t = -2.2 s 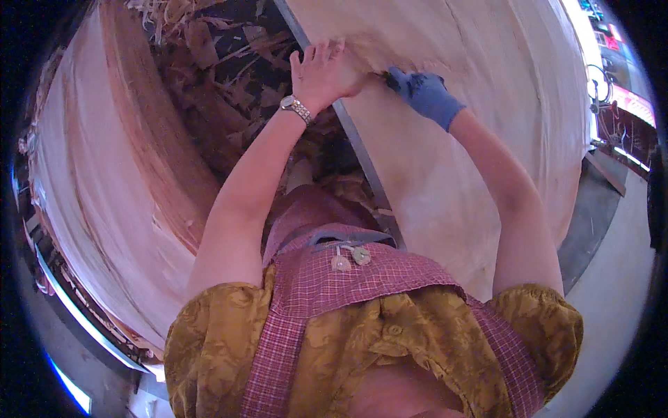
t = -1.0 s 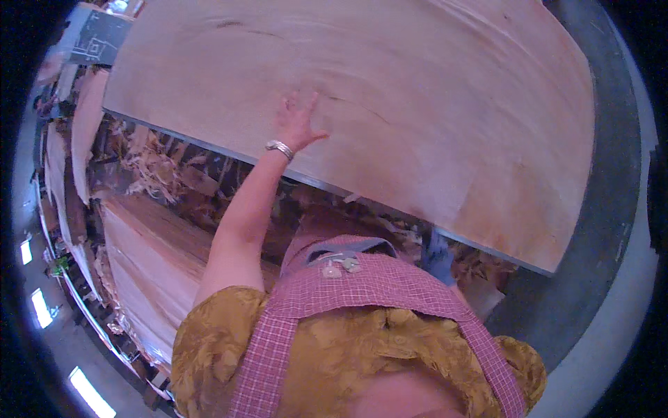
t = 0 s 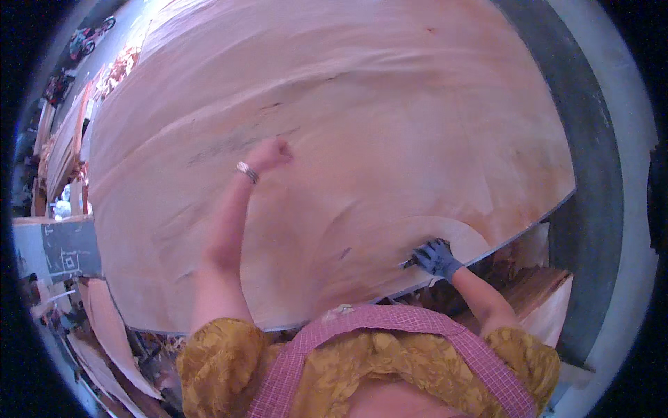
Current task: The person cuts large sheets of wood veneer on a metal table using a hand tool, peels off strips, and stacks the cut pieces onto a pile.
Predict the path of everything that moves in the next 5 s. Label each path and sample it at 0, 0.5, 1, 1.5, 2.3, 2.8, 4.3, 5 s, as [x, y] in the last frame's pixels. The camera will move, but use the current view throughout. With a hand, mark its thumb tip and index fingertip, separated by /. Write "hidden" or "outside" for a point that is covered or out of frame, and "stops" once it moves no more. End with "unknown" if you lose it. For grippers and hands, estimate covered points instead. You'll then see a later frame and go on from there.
small utility knife: [411, 262] [411, 259] [413, 241] [311, 252] [50, 312] [56, 321] [294, 350] [352, 311]
veneer piece with curved cutout: [245, 152] [203, 143] [230, 156] stops
white tape strip: hidden hidden hidden hidden [51, 301] [74, 311] [274, 347] [332, 313]
left hand: [291, 162]/[286, 158] [242, 167]/[223, 147] [244, 313]/[227, 305] [124, 323]/[126, 322] [62, 310]/[62, 310] [96, 311]/[102, 306] [252, 333]/[249, 328] [308, 301]/[303, 300]
right hand: [420, 262]/[415, 255] [417, 258]/[416, 251] [410, 245]/[408, 236] [313, 253]/[307, 246] [52, 315]/[50, 311] [53, 321]/[53, 317] [283, 353]/[291, 340] [345, 317]/[345, 312]

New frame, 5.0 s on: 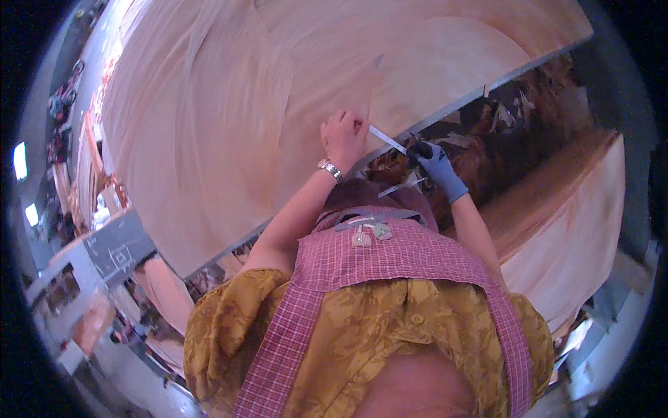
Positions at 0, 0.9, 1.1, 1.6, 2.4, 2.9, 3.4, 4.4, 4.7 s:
small utility knife: [420, 147] [493, 114] [493, 120] [483, 102] [502, 98] [466, 64] [456, 61] [473, 67] [451, 44]
white tape strip: [397, 145] [468, 149] [473, 130] [492, 105] [507, 102] [462, 72] [451, 70] [451, 77] [426, 54]
small veneer sliver: [485, 92] [485, 92] [485, 92] [485, 92] [487, 80] [435, 76] [430, 80] [392, 61] hidden
left hand: [365, 126]/[359, 127] [379, 147]/[368, 125] [395, 124]/[393, 102] [477, 76]/[490, 69] [486, 81]/[478, 75] [433, 65]/[428, 67] [432, 83]/[426, 75] [386, 61]/[380, 72] [385, 65]/[378, 76]
right hand: [414, 156]/[413, 151] [491, 116]/[489, 112] [498, 105]/[496, 103] [479, 101]/[482, 97] [498, 104]/[507, 102] [457, 80]/[460, 72] [450, 80]/[452, 71] [466, 81]/[458, 77] [440, 60]/[431, 58]

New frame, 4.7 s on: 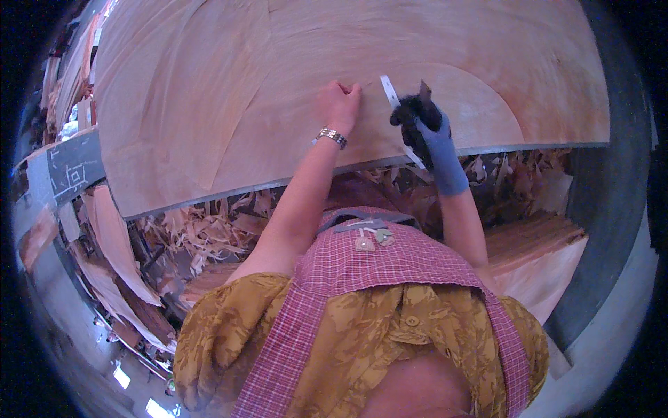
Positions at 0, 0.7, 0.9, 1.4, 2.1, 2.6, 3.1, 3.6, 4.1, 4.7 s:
small utility knife: [425, 97] [396, 89] [396, 83] [373, 79] [453, 71] [462, 87] [519, 126] [507, 103] [509, 117] [525, 149]
white tape strip: [392, 97] [380, 101] [401, 130] [381, 136] [432, 113] [438, 142] [510, 174] [488, 109] [494, 119] [508, 150]
left hand: [356, 87]/[345, 95] [363, 96]/[368, 83] [361, 98]/[370, 82] [344, 98]/[351, 78] [360, 105]/[375, 80] [422, 85]/[432, 68] [486, 136]/[495, 109] [507, 138]/[514, 110] [504, 136]/[511, 109] [509, 144]/[518, 121]
right hand: [403, 109]/[397, 103] [386, 97]/[380, 99] [399, 93]/[406, 93] [362, 89]/[359, 91] [435, 78]/[433, 77] [456, 94]/[461, 96] [514, 133]/[514, 125] [503, 114]/[510, 104] [510, 126]/[511, 114] [517, 155]/[516, 149]

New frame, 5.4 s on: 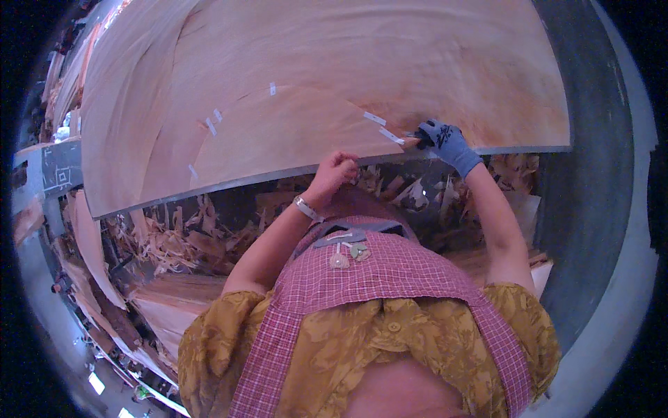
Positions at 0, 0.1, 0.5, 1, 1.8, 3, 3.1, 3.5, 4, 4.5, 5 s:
small utility knife: [420, 135] [419, 134] [433, 77] [431, 72] [440, 68] [444, 73] [446, 82] [457, 137] [478, 112] [393, 35] outside
large rectangular veneer sheet: [318, 50] [311, 52] [311, 48] [309, 46] [264, 68] [329, 4] [332, 1] [341, 8] [368, 27] outside outside
veneer piece with curved cutout: [157, 47] [157, 47] [157, 47] [157, 47] [157, 47] [157, 47] [157, 47] [157, 47] [157, 47] [157, 47] [194, 32]
long thin veneer offcut: hidden hidden hidden [370, 106] [278, 204] hidden hidden hidden hidden hidden hidden
left hand: [352, 163]/[354, 158] [360, 177]/[361, 172] [350, 145]/[340, 128] [335, 103]/[339, 102] [246, 184]/[240, 188] [270, 63]/[252, 47] [271, 70]/[253, 52] [270, 107]/[252, 85] [308, 82]/[296, 57] [327, 88]/[315, 69] [304, 2]/[313, 15]
right hand: [425, 143]/[424, 130] [426, 138]/[426, 129] [438, 89]/[443, 77] [437, 81]/[441, 70] [443, 67]/[446, 60] [447, 76]/[453, 61] [449, 84]/[455, 68] [456, 131]/[464, 116] [480, 113]/[486, 96] [398, 34]/[394, 24] outside

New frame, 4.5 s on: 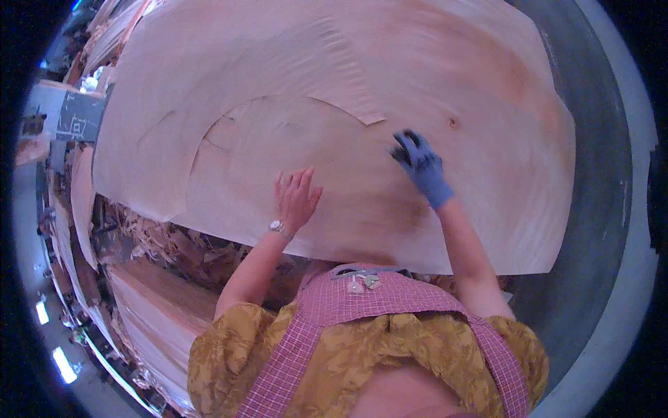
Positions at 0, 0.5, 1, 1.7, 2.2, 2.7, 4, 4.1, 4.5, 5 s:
small utility knife: [398, 154] [398, 96] [474, 150] [442, 117] [491, 124] [449, 108] [460, 118] [460, 118] [489, 110] [459, 128]
veneer piece with curved cutout: [209, 84] [220, 78] [329, 73] [309, 78] [302, 76] [302, 76] [322, 45] [326, 45] [349, 42] [349, 42]
left hand: [319, 191]/[313, 170] [325, 88]/[332, 99] [420, 105]/[413, 106] [430, 110]/[428, 101] [445, 117]/[421, 96] [443, 121]/[421, 96] [375, 46]/[376, 42] [373, 36]/[372, 32] [445, 123]/[452, 111] [453, 107]/[438, 108]
right hand: [402, 153]/[403, 141] [408, 95]/[405, 91] [486, 150]/[484, 146] [451, 127]/[452, 122] [496, 126]/[490, 122] [457, 107]/[452, 105] [464, 127]/[462, 121] [464, 126]/[462, 121] [487, 116]/[480, 114] [454, 135]/[439, 127]

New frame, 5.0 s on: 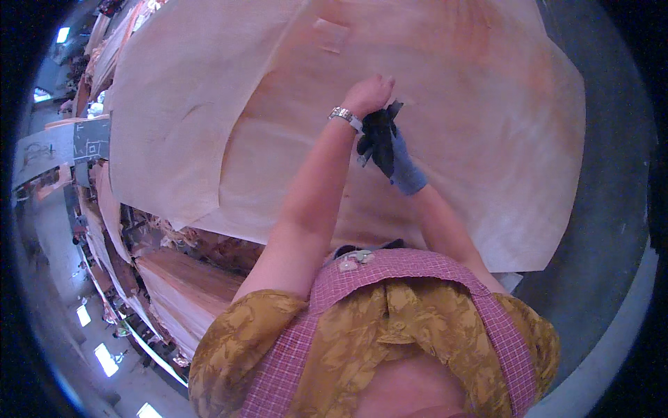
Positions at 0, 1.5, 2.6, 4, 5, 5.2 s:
small utility knife: [391, 112] [437, 108] [379, 94] outside [505, 192] [536, 242]
large rectangular veneer sheet: [360, 120] [360, 120] [360, 120] [360, 120] [372, 101] [375, 102]
left hand: [392, 82]/[381, 85] [396, 121]/[400, 100] [362, 123]/[363, 102] [456, 15]/outside [400, 180]/[393, 150] [422, 183]/[417, 158]
right hand: [381, 122]/[365, 115] [427, 115]/[421, 116] [372, 104]/[375, 104] [454, 3]/[459, 3] [504, 194]/[508, 188] [533, 240]/[535, 234]

